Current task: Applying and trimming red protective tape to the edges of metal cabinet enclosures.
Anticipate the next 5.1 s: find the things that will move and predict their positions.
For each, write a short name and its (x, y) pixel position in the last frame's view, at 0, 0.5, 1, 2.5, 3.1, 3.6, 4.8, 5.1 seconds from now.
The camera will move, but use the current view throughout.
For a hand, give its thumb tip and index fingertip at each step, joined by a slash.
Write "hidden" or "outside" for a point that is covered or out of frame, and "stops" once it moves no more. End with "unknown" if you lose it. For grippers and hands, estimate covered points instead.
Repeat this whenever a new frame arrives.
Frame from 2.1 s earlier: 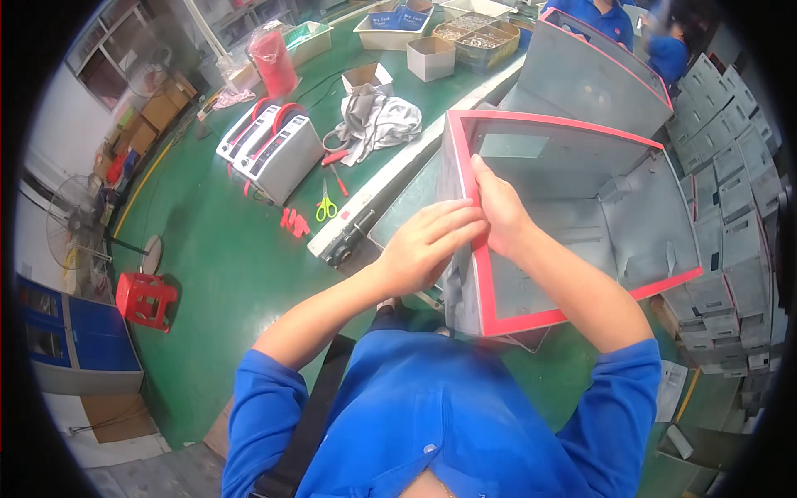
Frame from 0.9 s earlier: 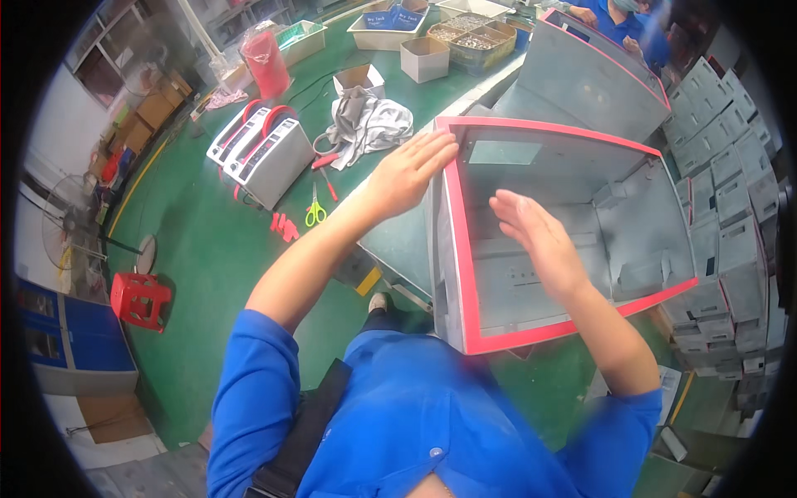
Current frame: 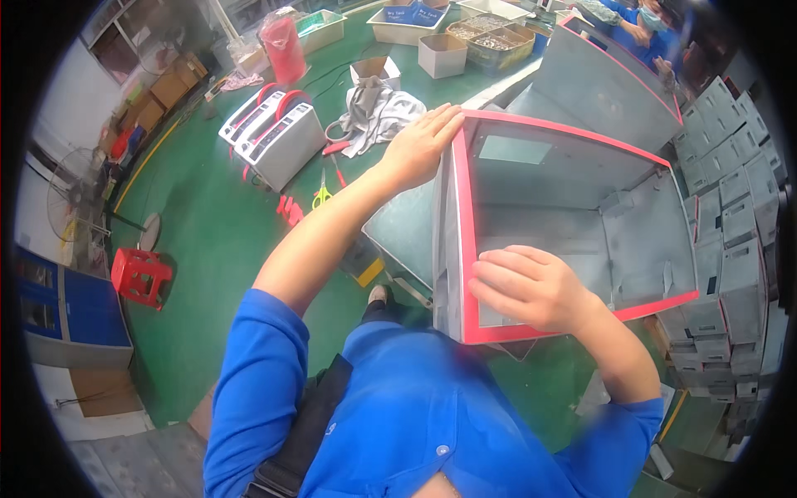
gray metal cabinet with red-taped rim: (564, 224) (564, 224) (564, 224) (564, 224) (564, 224) (560, 211) (546, 175) (535, 168)
left hand: (433, 144)/(459, 117) (431, 192)/(465, 162) (426, 196)/(467, 160) (428, 197)/(468, 160) (450, 354)/(475, 341) (459, 251)/(478, 216) (444, 224)/(446, 170) (423, 263)/(438, 224)
right hand: (499, 294)/(484, 281) (500, 315)/(489, 305) (494, 311)/(487, 301) (497, 324)/(488, 317) (534, 332)/(528, 325) (537, 320)/(529, 309) (455, 158)/(462, 126) (395, 114)/(409, 90)

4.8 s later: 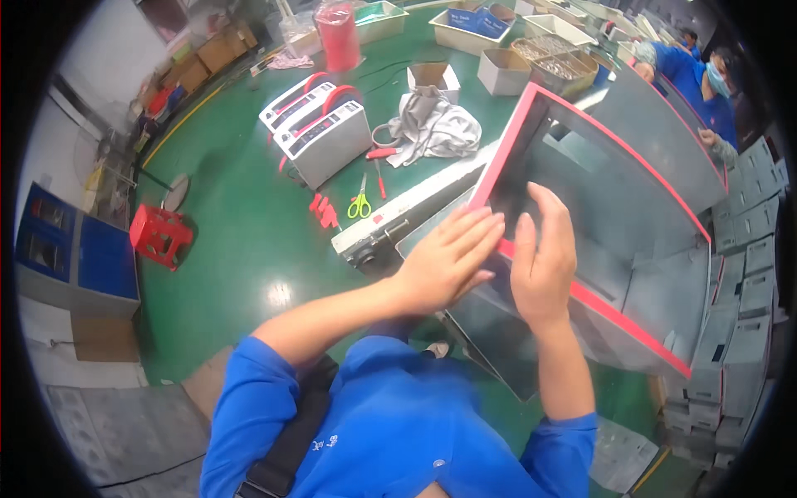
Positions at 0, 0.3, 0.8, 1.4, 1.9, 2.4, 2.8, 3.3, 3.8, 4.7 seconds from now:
gray metal cabinet with red-taped rim: (595, 237) (583, 219) (584, 250) stops
strip of red tape: (283, 166) (283, 166) (285, 167) (316, 256) (449, 391) (536, 457) (609, 429) (629, 374) (669, 364) (714, 347)
left hand: (487, 276)/(502, 224) (456, 308)/(482, 278) (289, 180)/(280, 166) (313, 259)/(314, 254) (447, 387)/(448, 380) (533, 452)/(533, 447) (604, 426)/(602, 421) (619, 375)/(617, 370) (659, 368)/(658, 361) (670, 399)/(670, 391)
right hand: (516, 219)/(531, 184) (455, 141)/(472, 114) (534, 94)/(555, 82) (401, 199)/(422, 149) (316, 392)/(336, 383) (462, 462)/(481, 459) (550, 446)/(564, 435) (589, 444)/(600, 430) (668, 421)/(676, 409) (729, 297)/(731, 289)

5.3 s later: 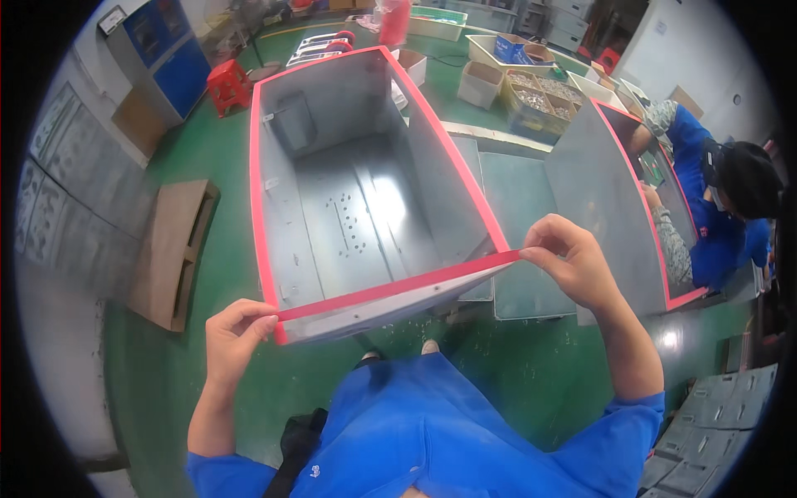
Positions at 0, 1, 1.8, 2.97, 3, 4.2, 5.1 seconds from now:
strip of red tape: (398, 286) (407, 295) (411, 295) (407, 298) (407, 298) (375, 310) (375, 310)
left hand: (272, 322)/(275, 311) (269, 335)/(266, 338) (265, 337)/(262, 342) (264, 338)/(260, 342) (264, 338)/(260, 343) (282, 327)/(282, 333) (288, 330)/(285, 333)
right hand: (528, 252)/(532, 248) (512, 248)/(510, 246) (507, 253)/(506, 253) (509, 255)/(506, 254) (509, 256)/(507, 254) (515, 241)/(508, 232) (518, 240)/(510, 234)

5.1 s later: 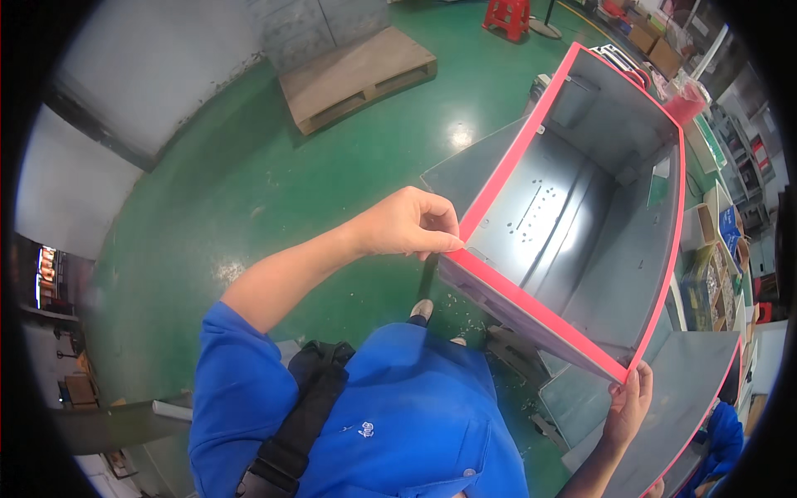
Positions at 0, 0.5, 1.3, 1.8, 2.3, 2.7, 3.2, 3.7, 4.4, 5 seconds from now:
gray metal cabinet with red-taped rim: (573, 218) (573, 218) (573, 218) (573, 218) (573, 218) (573, 218) (571, 207) (577, 169) (573, 248) (589, 182)
strip of red tape: (538, 312) (540, 316) (554, 326) stops
left hand: (459, 248)/(451, 246) (459, 251)/(452, 247) (428, 273)/(455, 262) (422, 267)/(460, 269) (416, 265)/(450, 267) (422, 267)/(452, 265) (416, 261)/(439, 264) (443, 117)/(462, 113) (548, 71)/(570, 51) (543, 89)/(575, 94)
right hand: (635, 371)/(634, 360) (636, 374)/(635, 363) (630, 376)/(626, 370) (622, 408)/(638, 397) (510, 324)/(530, 295) (571, 374)/(601, 351) (533, 341)/(566, 330) (434, 252)/(464, 266) (605, 402)/(605, 436) (420, 344)/(428, 362)

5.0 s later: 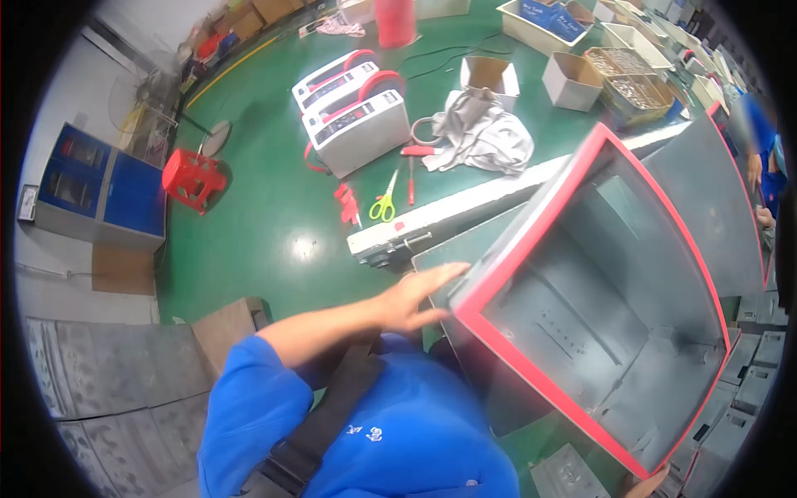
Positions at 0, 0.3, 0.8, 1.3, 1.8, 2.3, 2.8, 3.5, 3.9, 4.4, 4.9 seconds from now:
gray metal cabinet with red-taped rim: (592, 305) (576, 279) (565, 266) stops
red utility knife: (417, 151) (417, 151) (428, 154) (456, 210) (493, 253) (477, 248) (484, 253) (474, 242) (482, 222) (466, 265) (484, 248)
left hand: (445, 319)/(461, 267) (384, 198)/(382, 187) (418, 164)/(420, 159) (450, 220)/(459, 219) (478, 256)/(486, 250) (466, 254)/(478, 250) (468, 255)/(485, 252) (484, 256)/(488, 280) (496, 231)/(499, 253) (464, 281)/(477, 275) (479, 269)/(480, 258)
right hand: (661, 469)/(668, 462) (639, 419)/(671, 405) (594, 369)/(599, 350) (593, 362)/(597, 346) (585, 352)/(591, 335) (583, 356)/(592, 335) (587, 356)/(595, 337) (593, 354)/(600, 338) (597, 355)/(604, 341) stops

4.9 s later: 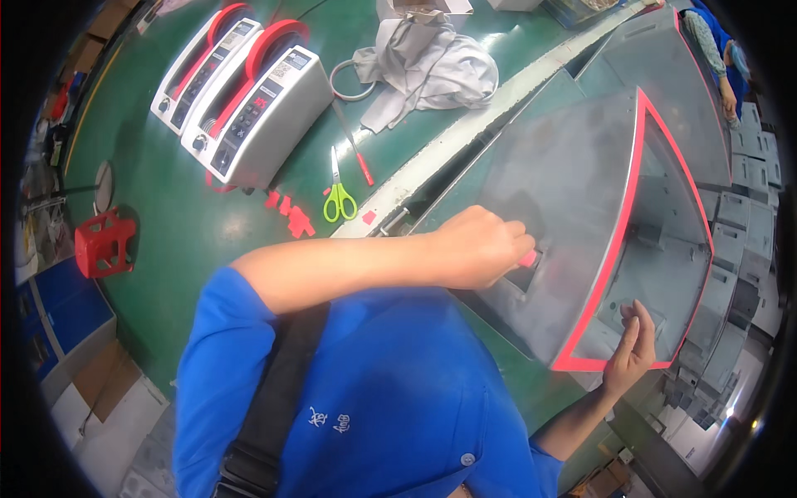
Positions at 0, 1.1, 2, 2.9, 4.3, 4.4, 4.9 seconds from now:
red utility knife: (527, 258) (529, 254) (498, 241) (508, 284) (517, 290) (522, 263) (517, 290)
left hand: (513, 269)/(511, 255) (518, 260)/(519, 247) (492, 245)/(497, 232) (518, 316)/(522, 290) (526, 289)/(505, 304) (533, 259)/(513, 281) (526, 286)/(502, 305)

